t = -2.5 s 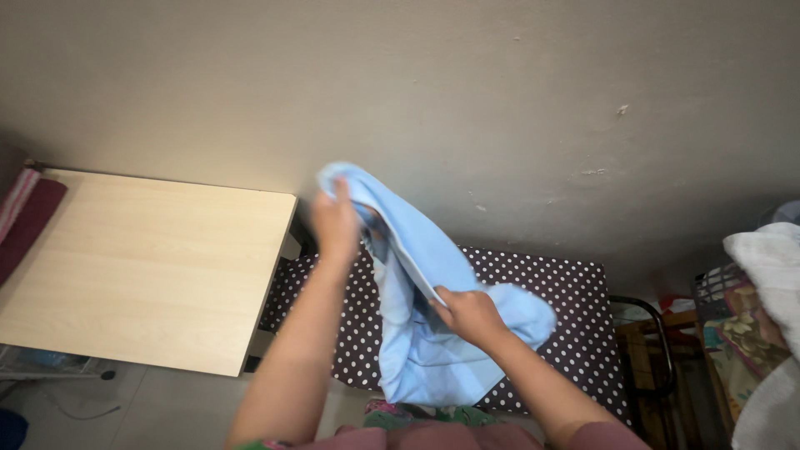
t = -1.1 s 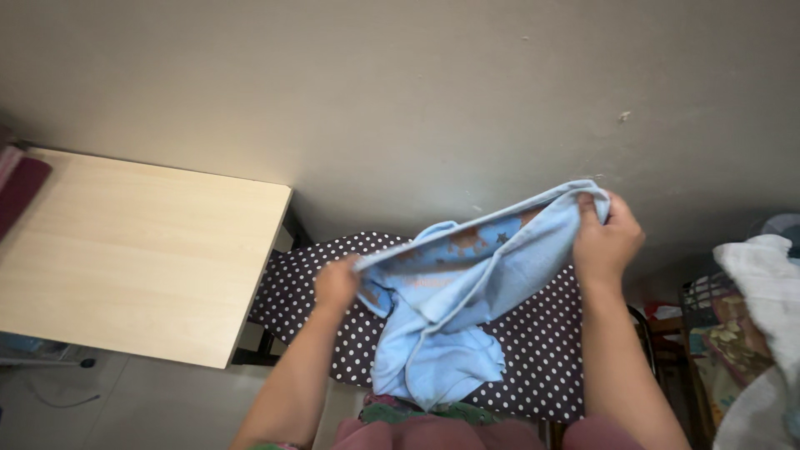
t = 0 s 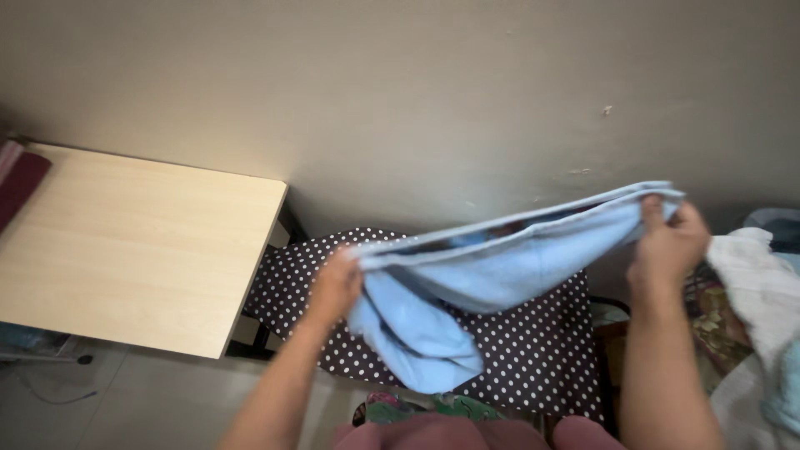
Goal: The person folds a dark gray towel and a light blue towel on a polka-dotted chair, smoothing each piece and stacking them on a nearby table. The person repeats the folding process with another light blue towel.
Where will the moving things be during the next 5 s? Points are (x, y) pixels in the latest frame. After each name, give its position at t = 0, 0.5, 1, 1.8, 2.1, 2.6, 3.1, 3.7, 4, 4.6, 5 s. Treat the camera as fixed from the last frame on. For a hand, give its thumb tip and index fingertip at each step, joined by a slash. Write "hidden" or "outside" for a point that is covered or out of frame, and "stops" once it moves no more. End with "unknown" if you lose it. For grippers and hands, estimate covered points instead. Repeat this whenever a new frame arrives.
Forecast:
light blue towel with printed border: (481, 281) (499, 272) (490, 294) (472, 300) (469, 284) (557, 165) (557, 173) (570, 157) (473, 298) (435, 302) (430, 307)
left hand: (361, 269)/(363, 250) (353, 249)/(344, 245) (329, 264)/(335, 275) (327, 295)/(317, 301) (312, 228)/(309, 225) outside outside outside (280, 261)/(294, 267) (379, 337)/(373, 311) (360, 331)/(337, 299)
right hand: (652, 197)/(653, 206) (690, 196)/(694, 194) (668, 238)/(690, 234) (633, 266)/(636, 259) (639, 272)/(643, 273) outside outside outside (697, 344)/(677, 316) (482, 361)/(483, 336) (480, 364)/(494, 332)

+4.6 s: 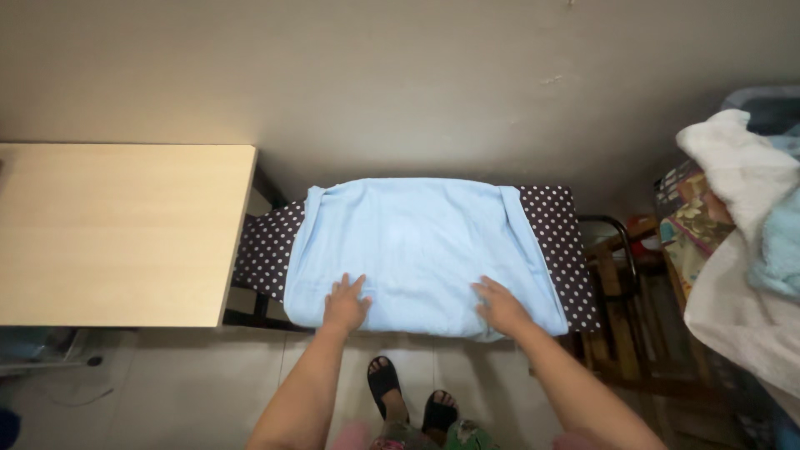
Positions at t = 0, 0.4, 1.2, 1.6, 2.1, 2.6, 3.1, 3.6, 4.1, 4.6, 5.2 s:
left hand: (370, 298)/(361, 274) (350, 296)/(323, 268) (314, 202)/(301, 196) (310, 191)/(306, 205) (289, 186)/(296, 199) (292, 180)/(296, 187) (283, 176)/(287, 192) (285, 183)/(288, 195) (386, 275)/(387, 250) (308, 267)/(287, 253) (297, 269)/(290, 279)
right hand: (477, 306)/(475, 283) (475, 310)/(486, 277) (513, 214)/(528, 207) (514, 189)/(510, 203) (541, 182)/(543, 189) (547, 182)/(553, 182) (485, 201)/(490, 188) (485, 202)/(493, 189) (395, 281)/(394, 260) (539, 261)/(557, 249) (551, 277)/(559, 286)

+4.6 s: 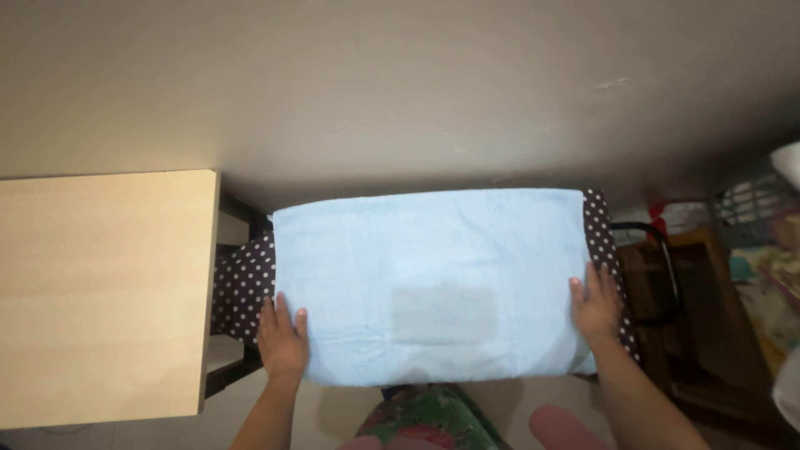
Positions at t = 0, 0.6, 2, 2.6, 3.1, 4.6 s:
light blue towel with printed border: (431, 288) (437, 280) (451, 281) (446, 279) (447, 277) (449, 289)
left hand: (304, 310)/(276, 293) (290, 312)/(284, 321) (539, 310)/(538, 279) (550, 272)/(542, 241) (459, 317)/(460, 289) (518, 355)/(518, 323)
right hand: (574, 280)/(593, 263) (588, 298)/(594, 304) (589, 247)/(578, 245) (584, 197)/(589, 182) (550, 302)/(554, 277) (626, 359)/(622, 352)

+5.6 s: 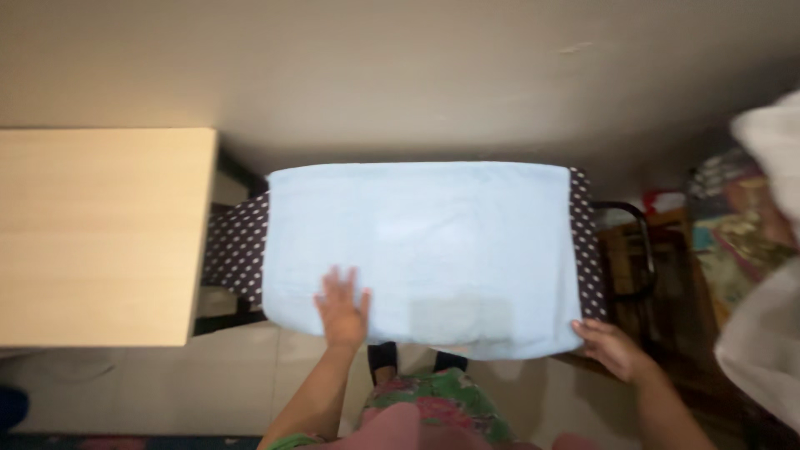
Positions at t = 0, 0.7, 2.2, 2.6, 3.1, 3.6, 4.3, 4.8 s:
light blue towel with printed border: (420, 256) (420, 260) (421, 261) (431, 249) (441, 167) (426, 237) (420, 269) (415, 265)
left hand: (367, 290)/(347, 267) (270, 306)/(263, 313) (276, 294)/(281, 295) (218, 176)/(230, 176) (227, 206)/(237, 196) (282, 266)/(267, 267) (277, 272)/(266, 261) (390, 260)/(389, 233)
right hand: (572, 320)/(566, 323) (559, 320)/(568, 322) (555, 312)/(563, 311) (677, 198)/(666, 194) (660, 242)/(656, 222) (566, 284)/(589, 289) (571, 289)/(572, 266) (434, 267)/(434, 243)

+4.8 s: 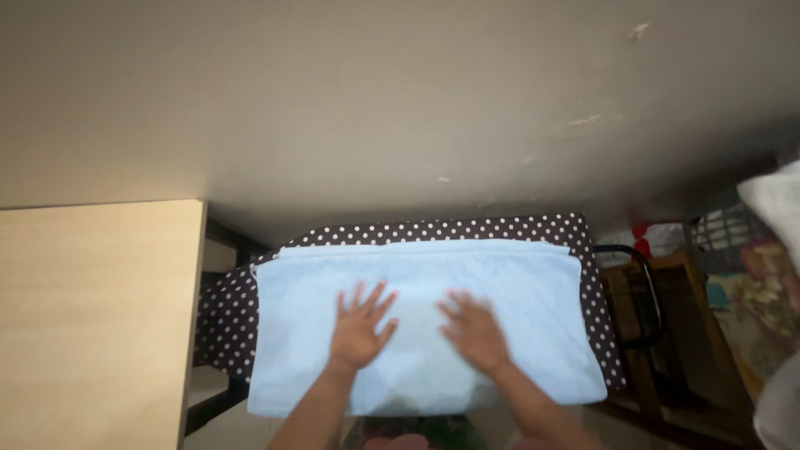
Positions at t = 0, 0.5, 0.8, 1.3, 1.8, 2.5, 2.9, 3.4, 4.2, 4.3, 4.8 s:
light blue towel with printed border: (422, 328) (431, 320) (428, 321) (434, 322) (434, 323) (437, 313) (425, 315) (428, 316) (423, 314) (421, 314) (427, 321)
left hand: (395, 324)/(392, 293) (383, 268)/(377, 253) (366, 245)/(355, 239) (309, 245)/(306, 243) (319, 269)/(321, 258) (302, 222)/(302, 220) (417, 324)/(413, 293) (457, 301)/(455, 269) (461, 282)/(459, 254) (447, 284)/(445, 258) (383, 296)/(352, 273)
right hand: (442, 328)/(441, 302) (490, 270)/(488, 250) (426, 295)/(409, 283) (393, 325)/(386, 298) (387, 325)/(380, 298) (369, 298)/(370, 265) (432, 328)/(424, 303) (489, 266)/(493, 244) (473, 308)/(470, 282) (494, 287)/(499, 262) (466, 308)/(474, 282)

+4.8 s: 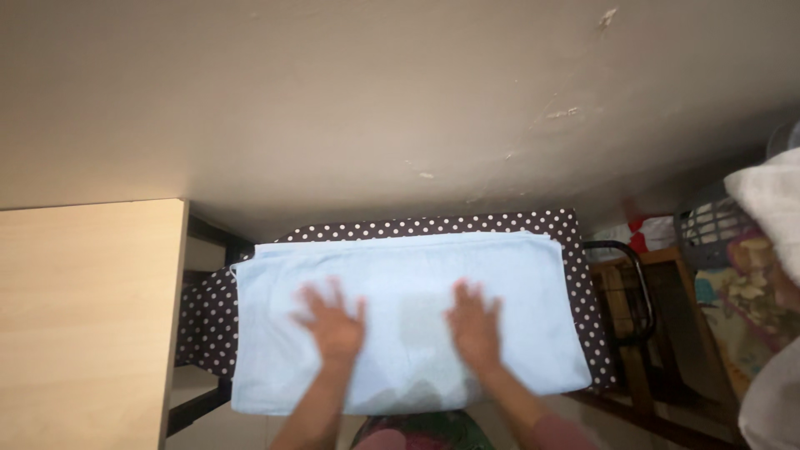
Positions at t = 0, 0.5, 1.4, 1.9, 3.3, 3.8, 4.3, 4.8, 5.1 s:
light blue towel with printed border: (408, 325) (404, 328) (356, 322) (347, 327) (349, 330) (354, 325) (375, 325) (407, 327) (401, 325)
left hand: (363, 300)/(331, 277) (289, 345)/(269, 321) (363, 282)/(379, 282) (368, 293)/(355, 279) (372, 322)/(367, 294) (273, 336)/(237, 333) (375, 375)/(358, 304) (420, 340)/(414, 305) (418, 354)/(414, 310)
right hand: (448, 311)/(456, 284) (544, 337)/(569, 317) (378, 371)/(387, 318) (346, 414)/(348, 361) (382, 376)/(386, 341) (316, 327)/(319, 292) (353, 296)/(361, 267) (440, 299)/(450, 271) (408, 300)/(411, 274)

